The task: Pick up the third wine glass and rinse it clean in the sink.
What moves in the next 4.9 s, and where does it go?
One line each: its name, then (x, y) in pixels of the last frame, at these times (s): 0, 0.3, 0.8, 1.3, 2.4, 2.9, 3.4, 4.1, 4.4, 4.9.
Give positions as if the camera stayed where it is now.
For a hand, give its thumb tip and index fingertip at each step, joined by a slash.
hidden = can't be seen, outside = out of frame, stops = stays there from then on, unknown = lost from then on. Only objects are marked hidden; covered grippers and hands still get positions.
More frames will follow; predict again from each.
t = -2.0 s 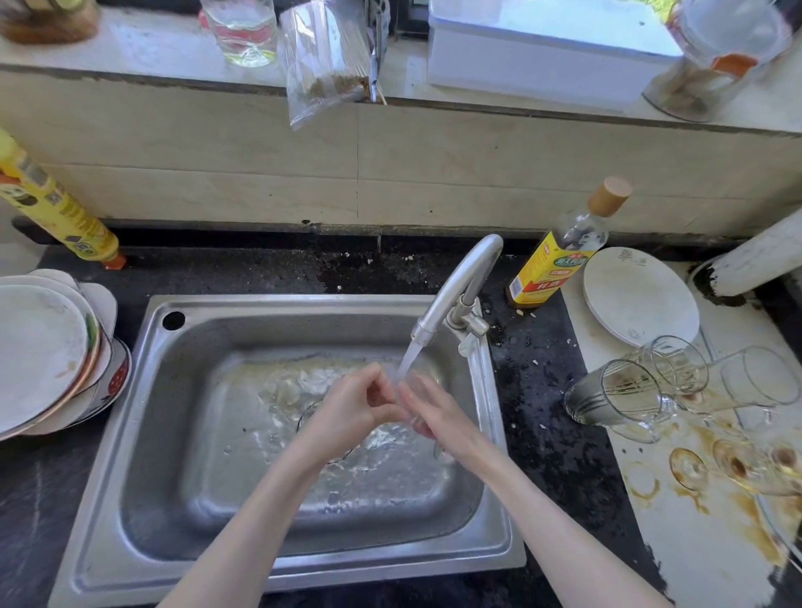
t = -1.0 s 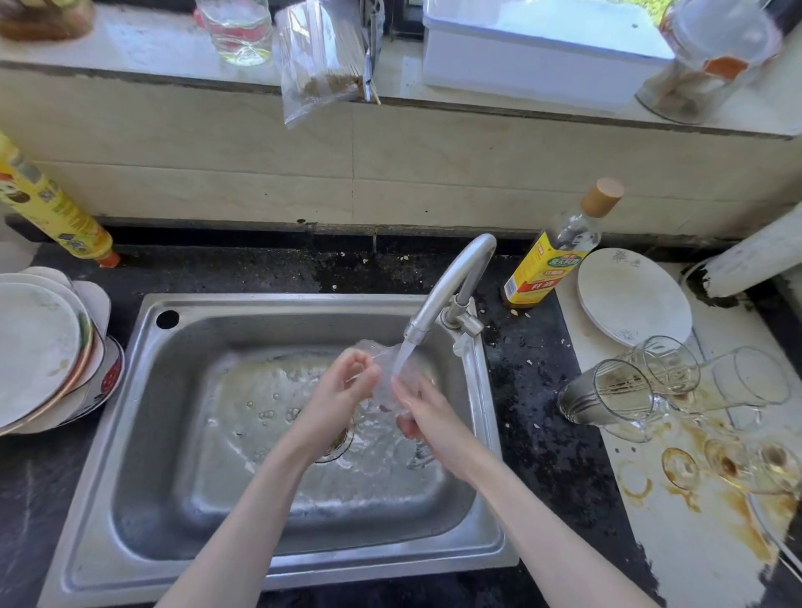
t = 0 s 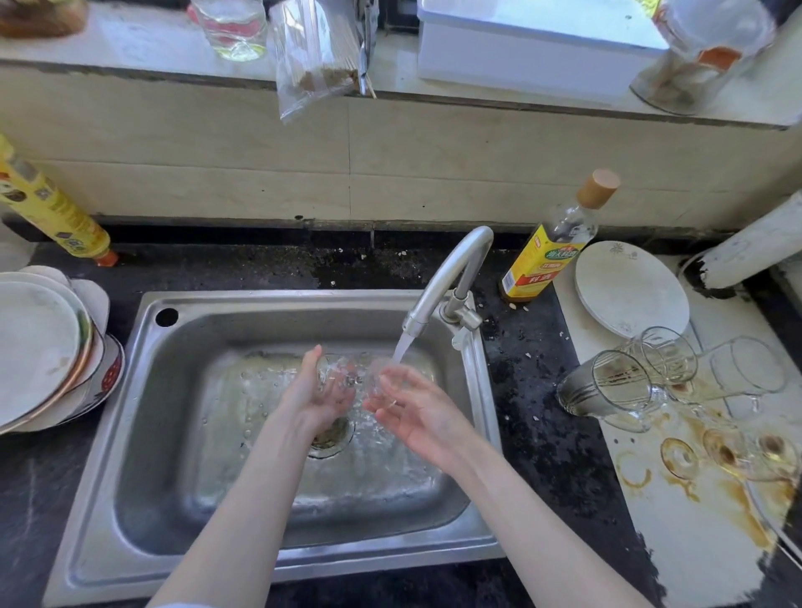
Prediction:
clear stemmed wine glass: (351, 381) (357, 380) (357, 373) (378, 375) (377, 377) (381, 375) (386, 378) (392, 360) (381, 360) (386, 379)
metal faucet handle: (465, 330) (465, 330) (465, 330) (465, 330) (465, 330) (465, 330) (465, 330) (473, 315) stops
left hand: (330, 344)/(330, 363) (343, 342)/(343, 361) (357, 333)/(333, 340) (396, 343)/(371, 333) (407, 383)/(387, 343) (407, 392)/(384, 338) (410, 400)/(388, 351) (415, 380)/(396, 333) (404, 373)/(375, 334) (401, 393)/(378, 366)
right hand: (373, 383)/(371, 372) (395, 343)/(385, 367) (374, 390)/(385, 419) (379, 392)/(382, 387) (392, 385)/(383, 372) (422, 366)/(412, 365) (449, 355)/(437, 348) (489, 316)/(478, 310) (458, 347)/(455, 345) (421, 369)/(414, 375)

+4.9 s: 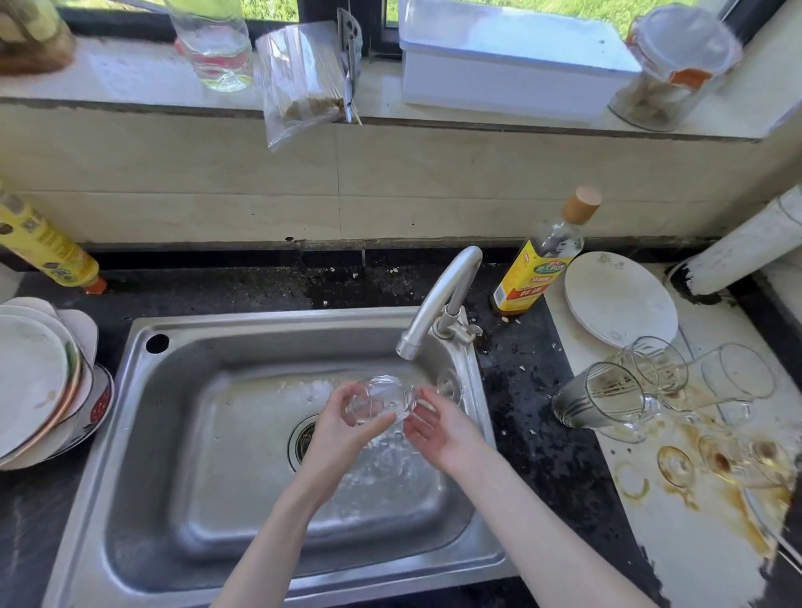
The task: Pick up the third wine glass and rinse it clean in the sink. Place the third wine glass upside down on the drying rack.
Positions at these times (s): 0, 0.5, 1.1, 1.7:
clear stemmed wine glass: (381, 400) (402, 420) (500, 513) hidden
left hand: (397, 414)/(373, 387) (398, 452)/(376, 406) (437, 554)/(417, 495) outside
right hand: (416, 388)/(409, 394) (408, 403)/(410, 424) (501, 510)/(504, 490) unknown

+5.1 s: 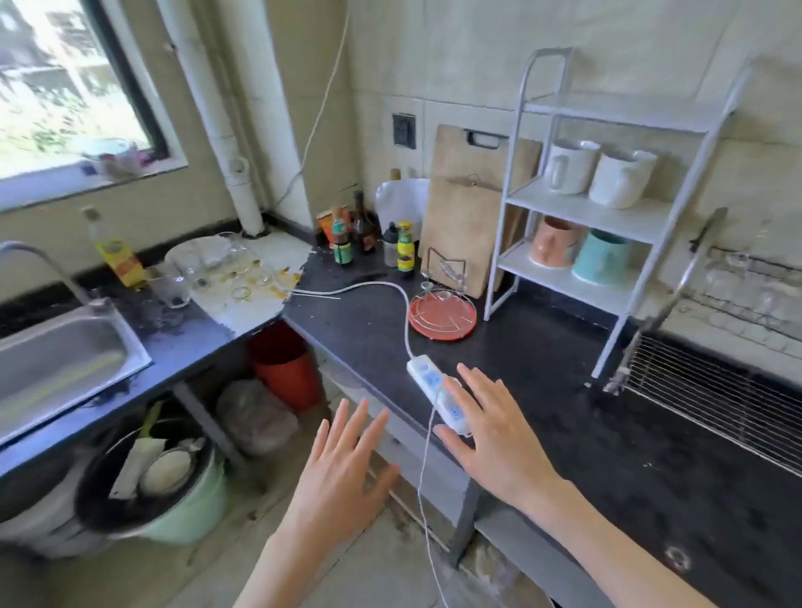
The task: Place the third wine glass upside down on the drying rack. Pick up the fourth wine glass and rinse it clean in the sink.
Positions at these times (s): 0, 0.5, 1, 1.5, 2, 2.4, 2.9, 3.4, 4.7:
clear stemmed wine glass: (238, 277) (238, 277) (238, 277) (238, 277) (229, 280) (126, 303) (47, 359) (40, 354) (60, 378)
metal faucet handle: (102, 305) (102, 305) (102, 305) (102, 305) (102, 305) (102, 305) (102, 305) (87, 303) (55, 290)
left hand: (398, 462)/(384, 423) (142, 404)/(134, 380) (108, 311)/(109, 302) (117, 271)/(117, 279) (137, 267)/(133, 268) (124, 292)/(96, 279) (39, 333)/(16, 332) (26, 328)/(6, 328) (35, 350)/(57, 366)
right hand: (437, 427)/(445, 393) (202, 357)/(208, 322) (178, 288)/(179, 266) (202, 254)/(220, 234) (200, 267)/(208, 252) (93, 280)/(94, 271) (36, 298)/(52, 301) (67, 302)/(75, 300) (34, 341)/(39, 352)

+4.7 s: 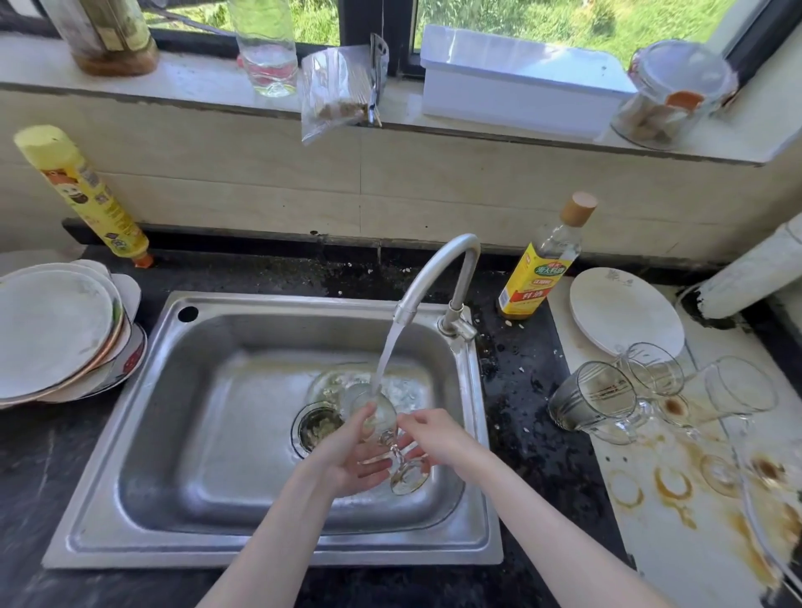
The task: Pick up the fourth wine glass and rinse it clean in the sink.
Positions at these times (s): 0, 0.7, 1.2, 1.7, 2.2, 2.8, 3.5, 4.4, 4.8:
clear stemmed wine glass: (376, 424) (387, 380) (390, 392) (388, 427) (387, 394) (367, 398) (382, 400) (381, 395) (381, 387)
left hand: (383, 406)/(387, 429) (390, 377)/(372, 355) (387, 395)/(373, 375) (367, 411)/(371, 422) (376, 379)/(368, 362) (381, 366)/(366, 363) (391, 349)/(393, 356) (390, 350)/(390, 351) (383, 339)/(382, 333)
right hand: (394, 410)/(389, 427) (403, 367)/(375, 376) (409, 368)/(369, 392) (386, 398)/(385, 428) (392, 369)/(366, 381) (380, 374)/(364, 373) (400, 352)/(377, 407) (386, 352)/(355, 383) (384, 360)/(366, 359)

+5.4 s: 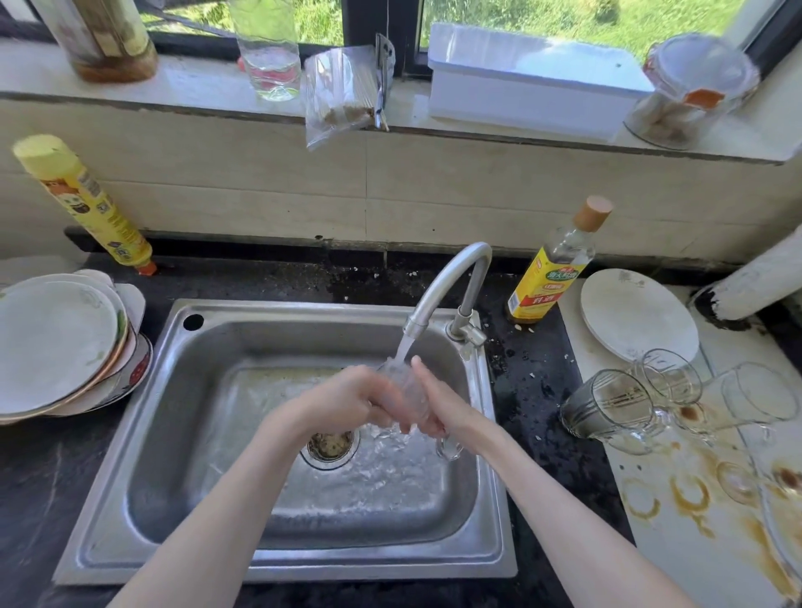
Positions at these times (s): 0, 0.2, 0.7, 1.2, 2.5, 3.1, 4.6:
left hand: (389, 421)/(412, 420) (386, 406)/(384, 395) (410, 402)/(408, 392) (407, 432)/(421, 431) (404, 418)/(411, 416) (403, 405)/(387, 392) (407, 417)/(427, 409)
right hand: (415, 356)/(390, 396) (386, 364)/(381, 372) (395, 361)/(383, 373) (414, 359)/(384, 399) (414, 350)/(381, 397) (401, 364)/(386, 375) (406, 343)/(387, 378)

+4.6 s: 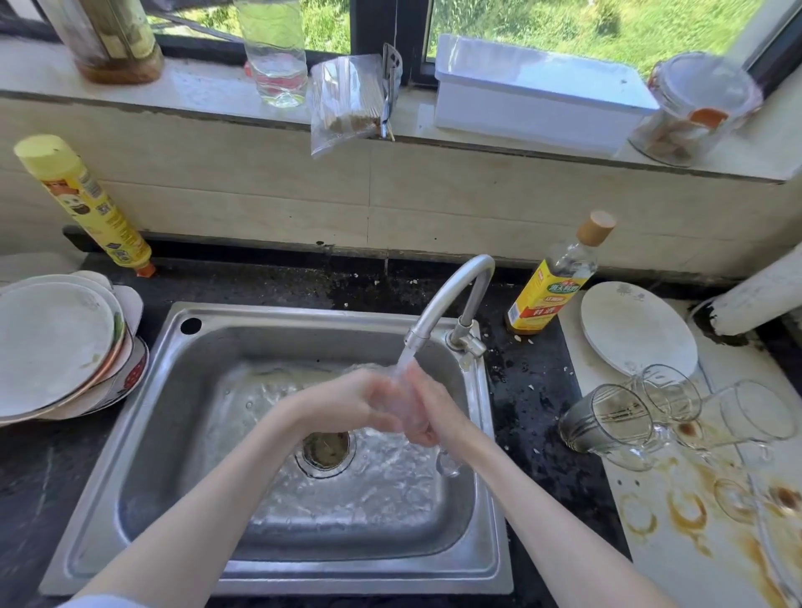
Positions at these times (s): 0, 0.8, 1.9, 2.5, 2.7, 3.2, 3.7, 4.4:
clear stemmed wine glass: (409, 404) (400, 395) (357, 398) (367, 379) (383, 373) (399, 390) (394, 396) (399, 378)
left hand: (406, 429)/(427, 421) (396, 415)/(379, 401) (332, 380)/(334, 391) (348, 349)/(356, 359) (381, 360)/(384, 366) (421, 413)/(401, 346) (417, 414)/(401, 360) (421, 401)/(406, 350)
right hand: (407, 354)/(387, 388) (403, 368)/(383, 384) (387, 385)/(379, 376) (385, 401)/(397, 422) (389, 395)/(391, 406) (394, 406)/(390, 402) (446, 378)/(449, 372) (483, 338)/(457, 355)

